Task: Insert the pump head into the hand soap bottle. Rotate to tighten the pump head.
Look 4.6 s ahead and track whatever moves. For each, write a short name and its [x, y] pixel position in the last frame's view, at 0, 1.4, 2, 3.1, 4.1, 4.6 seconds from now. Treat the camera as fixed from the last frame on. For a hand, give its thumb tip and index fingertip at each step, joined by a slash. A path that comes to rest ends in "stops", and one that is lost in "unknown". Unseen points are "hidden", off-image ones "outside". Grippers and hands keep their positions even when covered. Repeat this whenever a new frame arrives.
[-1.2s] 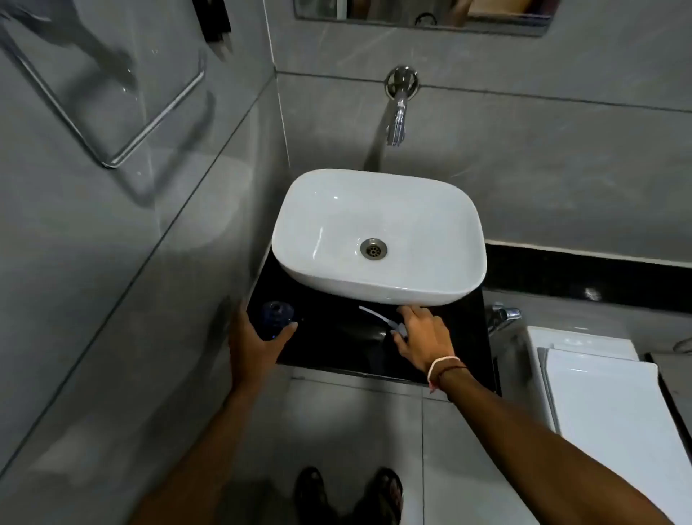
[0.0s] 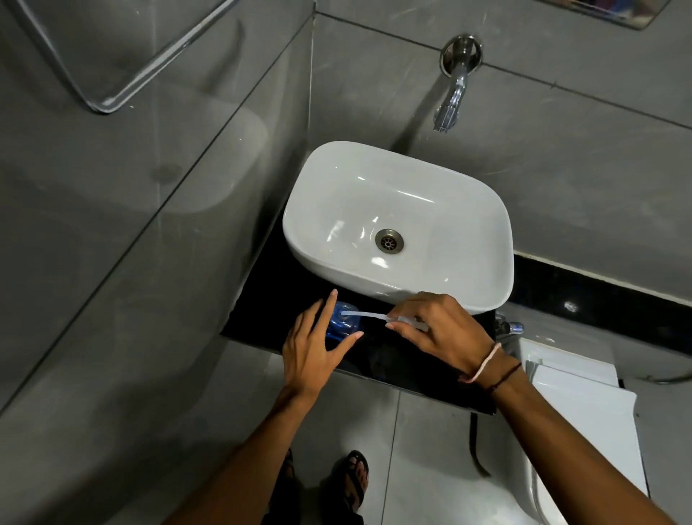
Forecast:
white pump head with tube: [400, 320] [349, 308] [347, 303] stops
left hand: [358, 331]/[329, 292] [338, 328]/[330, 292] [336, 328]/[330, 293] [334, 332]/[324, 306] stops
right hand: [389, 323]/[388, 320] [343, 325]/[355, 274] [344, 327]/[351, 297] [339, 321]/[348, 299] [343, 315]/[344, 300] [342, 315]/[343, 300]

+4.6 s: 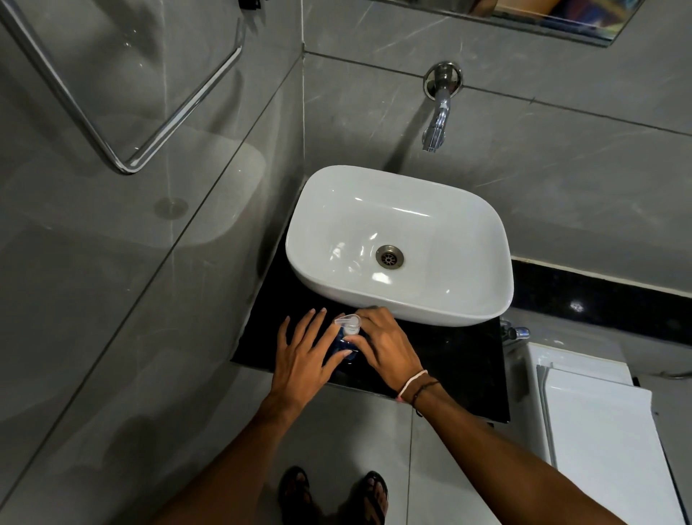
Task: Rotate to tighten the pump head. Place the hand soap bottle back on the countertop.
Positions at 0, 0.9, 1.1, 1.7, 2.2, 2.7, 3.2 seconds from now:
blue hand soap bottle: [345, 343] [346, 346] [343, 344] [347, 343] [348, 342] [351, 341] [310, 326]
white pump head with tube: [349, 324] [349, 320] [348, 317] [356, 326] [353, 326] [352, 326] [306, 313]
left hand: [342, 348]/[328, 323] [343, 346]/[329, 324] [343, 347]/[329, 326] [343, 349]/[332, 320] [343, 349]/[333, 319] [371, 357]/[338, 312] [328, 337]/[304, 315]
right hand: [349, 333]/[349, 318] [354, 335]/[339, 323] [349, 343]/[337, 320] [361, 343]/[372, 330] [354, 339]/[351, 311] [384, 330]/[411, 285] [388, 337]/[418, 289]

